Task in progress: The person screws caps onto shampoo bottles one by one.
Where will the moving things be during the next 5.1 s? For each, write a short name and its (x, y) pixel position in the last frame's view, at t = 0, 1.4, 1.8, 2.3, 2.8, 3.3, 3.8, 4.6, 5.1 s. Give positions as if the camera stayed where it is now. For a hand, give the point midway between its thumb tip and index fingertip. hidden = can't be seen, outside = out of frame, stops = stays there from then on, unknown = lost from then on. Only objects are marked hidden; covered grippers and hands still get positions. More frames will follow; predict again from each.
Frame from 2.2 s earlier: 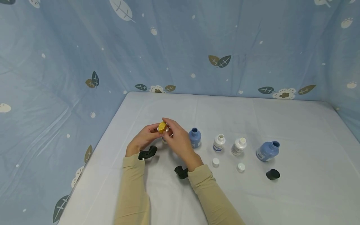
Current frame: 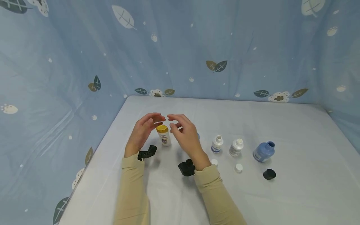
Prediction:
black bottle cap: (190, 163) (190, 163) (190, 163) (188, 163) (187, 160) (190, 145) (195, 125) (192, 130) (191, 132)
left hand: (156, 118) (196, 125) (197, 131) (196, 136) (195, 138) stops
right hand: (168, 120) (189, 152) (187, 160) (184, 167) (184, 161) (185, 143) (192, 123) (189, 130) (189, 133)

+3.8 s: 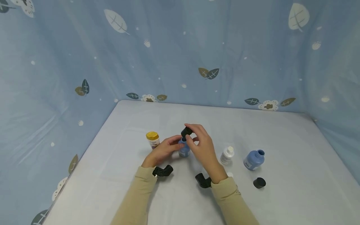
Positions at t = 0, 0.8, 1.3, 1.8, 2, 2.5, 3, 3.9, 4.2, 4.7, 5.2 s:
black bottle cap: (187, 132) (184, 137) stops
right hand: (184, 130) (180, 137) (181, 139) stops

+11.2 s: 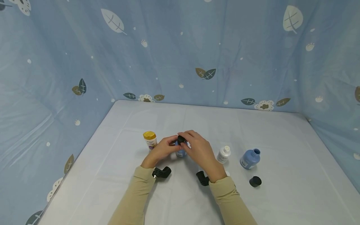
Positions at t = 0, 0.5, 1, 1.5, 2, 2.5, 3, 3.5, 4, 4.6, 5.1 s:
white bottle cap: hidden hidden hidden hidden (202, 171) (202, 171) (203, 173) (211, 167) (213, 155) (209, 145) (208, 144)
left hand: (182, 144) (182, 144) (182, 144) (183, 144) (180, 129) (196, 133) (207, 144) (211, 148) stops
right hand: (178, 141) (178, 141) (178, 140) (189, 127) (199, 125) (200, 161) (201, 176) (209, 170) (212, 155) (208, 145) (208, 145)

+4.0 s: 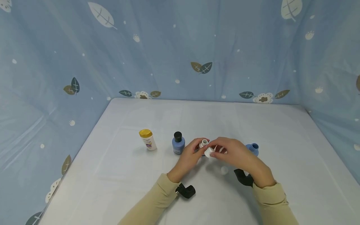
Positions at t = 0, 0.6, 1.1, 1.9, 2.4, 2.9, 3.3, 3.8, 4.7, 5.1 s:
white bottle cap: (209, 153) (205, 142) stops
right hand: (208, 152) (204, 142) stops

